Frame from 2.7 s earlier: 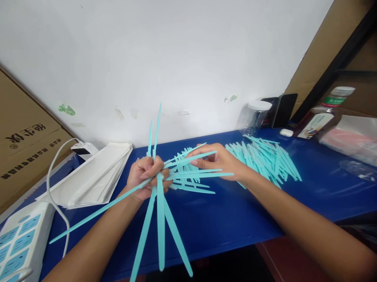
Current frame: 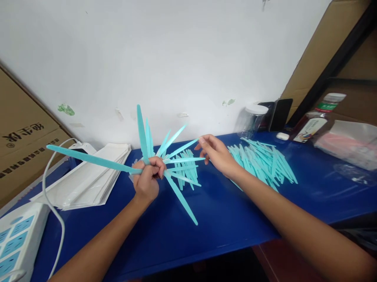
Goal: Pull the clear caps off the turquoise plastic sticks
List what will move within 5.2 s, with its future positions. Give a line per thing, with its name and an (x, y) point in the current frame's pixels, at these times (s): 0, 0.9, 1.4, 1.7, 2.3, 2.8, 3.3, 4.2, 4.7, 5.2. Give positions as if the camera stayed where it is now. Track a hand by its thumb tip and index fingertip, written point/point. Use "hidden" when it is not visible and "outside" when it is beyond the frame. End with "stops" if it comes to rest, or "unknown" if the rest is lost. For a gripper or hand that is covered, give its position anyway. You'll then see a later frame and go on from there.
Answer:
bunch of turquoise plastic sticks: (153, 163) (147, 162) (152, 163) (151, 161) (137, 154) stops
turquoise plastic stick: (183, 179) (181, 177) (183, 182) (187, 181) (195, 165) (195, 156) (199, 155) (187, 170) (188, 169) hidden
turquoise plastic stick: (183, 202) (174, 197) (177, 204) (173, 205) (163, 182) (165, 181) stops
turquoise plastic stick: (186, 160) (181, 156) (189, 161) (187, 158) (170, 146) stops
left hand: (158, 169)/(160, 178) (152, 165)/(152, 173) (157, 167)/(158, 176) (156, 166)/(156, 176) (143, 155)/(142, 165) (144, 154)/(143, 166) (145, 152)/(144, 166) (146, 156)/(146, 165) stops
right hand: (199, 138)/(197, 143) (181, 171)/(183, 173) (178, 188)/(186, 191) (182, 186)/(187, 191) (190, 165)/(198, 174) (194, 157)/(200, 163) (198, 155)/(204, 162) (196, 165)/(204, 168) (198, 162)/(193, 160) (196, 162)/(198, 163)

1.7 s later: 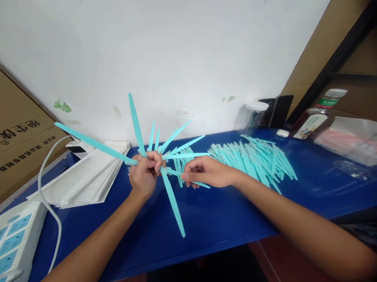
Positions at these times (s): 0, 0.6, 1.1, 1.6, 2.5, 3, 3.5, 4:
bunch of turquoise plastic sticks: (151, 158) (136, 151) stops
turquoise plastic stick: (187, 178) (196, 162) (195, 154) (199, 152) (187, 168) (188, 166) hidden hidden
turquoise plastic stick: (173, 202) (163, 179) (165, 178) stops
turquoise plastic stick: (188, 155) (171, 143) (169, 145) stops
left hand: (156, 163)/(156, 173) (143, 152)/(142, 162) (144, 151)/(143, 163) (145, 149)/(144, 163) (146, 153)/(146, 162) stops
right hand: (182, 183)/(188, 188) (190, 163)/(198, 171) (194, 154)/(201, 161) (198, 153)/(204, 160) (196, 162)/(205, 166) (198, 159)/(193, 158) (197, 160)/(198, 160) (196, 160)/(201, 163)

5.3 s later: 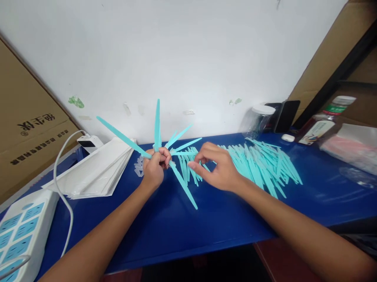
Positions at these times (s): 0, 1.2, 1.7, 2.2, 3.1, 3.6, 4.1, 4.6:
bunch of turquoise plastic sticks: (160, 153) (161, 154) (148, 147) (150, 147) (152, 147) stops
turquoise plastic stick: (184, 186) (190, 163) (203, 155) (201, 168) hidden hidden hidden hidden
turquoise plastic stick: (186, 154) (188, 157) (201, 153) hidden hidden hidden hidden hidden
turquoise plastic stick: hidden hidden (171, 135) (172, 137) (174, 138) (174, 138) (173, 139) (190, 145)
left hand: (166, 158)/(167, 166) (168, 160)/(168, 170) (157, 152)/(158, 160) (158, 153)/(159, 161) (159, 153)/(161, 162) (160, 154)/(161, 161) (160, 153)/(161, 161) (162, 156)/(159, 162)
right hand: (190, 164)/(196, 166) (192, 162)/(194, 169) (197, 155)/(202, 162) (200, 161)/(200, 162) (195, 166)/(201, 173) (183, 169)/(193, 168) (187, 170)/(188, 165) (211, 134)/(209, 139)

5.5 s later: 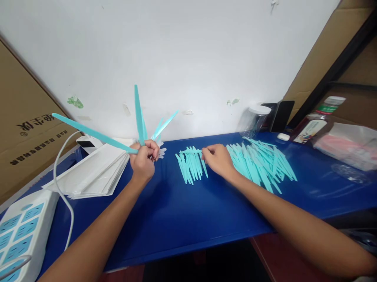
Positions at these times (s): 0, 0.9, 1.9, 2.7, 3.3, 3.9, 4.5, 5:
bunch of turquoise plastic sticks: (144, 145) (147, 146) (147, 146) (150, 147) (154, 150) (142, 142) stops
turquoise plastic stick: (194, 151) (175, 170) hidden hidden hidden hidden hidden hidden
turquoise plastic stick: hidden hidden hidden (187, 156) (190, 167) (195, 150) (198, 152) (201, 162)
left hand: (155, 148)/(153, 159) (156, 152)/(157, 160) (158, 150)/(157, 159) (156, 152)/(144, 159) (158, 154)/(144, 160) (145, 148)/(136, 152) (148, 149)/(143, 152) (149, 148)/(141, 151)
right hand: (205, 151)/(205, 161) (173, 182)/(169, 172) (182, 175)/(183, 177) (194, 146)/(191, 151) (189, 164)/(197, 174) (195, 147)/(203, 158) (199, 149)/(203, 159) (200, 157)/(204, 164)

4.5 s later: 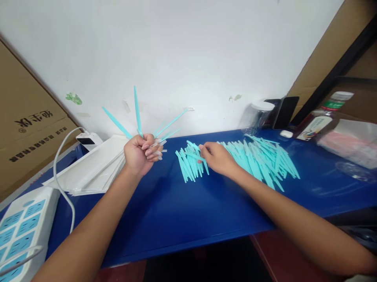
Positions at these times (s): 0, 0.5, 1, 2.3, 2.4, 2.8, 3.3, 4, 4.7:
bunch of turquoise plastic sticks: (143, 139) (143, 139) (144, 141) (163, 158) (164, 159) (161, 157) (155, 148) stops
turquoise plastic stick: (199, 149) (202, 159) hidden hidden hidden hidden hidden hidden hidden
turquoise plastic stick: hidden hidden hidden hidden hidden (188, 165) (203, 160) (197, 170) hidden
turquoise plastic stick: hidden hidden hidden (176, 125) (178, 128) (176, 126) (163, 118) stops
left hand: (148, 146)/(142, 149) (148, 145)/(141, 148) (149, 145)/(142, 148) (160, 164)/(147, 163) (161, 165)/(148, 165) (158, 164)/(144, 164) (156, 154)/(145, 158) stops
right hand: (199, 146)/(203, 157) (201, 155)/(205, 161) (191, 154)/(200, 166) (195, 167)/(204, 179) (195, 165)/(203, 178) (198, 162)/(195, 167) (206, 153)/(203, 154) (196, 167)/(203, 172) (196, 142)/(195, 156)

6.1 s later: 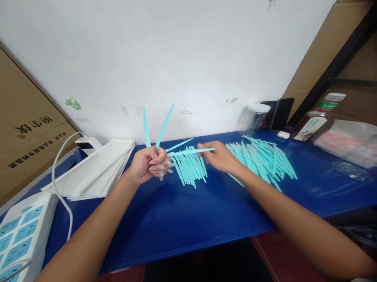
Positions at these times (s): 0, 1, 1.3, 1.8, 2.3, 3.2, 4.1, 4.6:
bunch of turquoise plastic sticks: (156, 150) (154, 147) (158, 149) (163, 154) (162, 154) (160, 152) (170, 154) (172, 151)
turquoise plastic stick: (191, 151) (210, 159) (198, 164) hidden hidden hidden hidden hidden
turquoise plastic stick: (180, 144) (172, 143) (179, 145) (187, 152) (188, 151) (193, 145) hidden hidden
turquoise plastic stick: (166, 125) (161, 122) (168, 126) (180, 134) (177, 132) (174, 129) (188, 137) (213, 131)
left hand: (158, 159)/(149, 163) (157, 156)/(150, 161) (161, 160)/(155, 164) (162, 168)/(155, 174) (163, 167)/(158, 174) (163, 165)/(155, 170) (176, 171)/(171, 175) (177, 175)/(172, 177)
right hand: (197, 146)/(201, 160) (197, 152)/(216, 155) (191, 159)/(203, 168) (199, 143)/(207, 150) (200, 143)/(208, 151) (207, 140)/(217, 146) (198, 140)/(194, 149) (216, 124)/(211, 129)

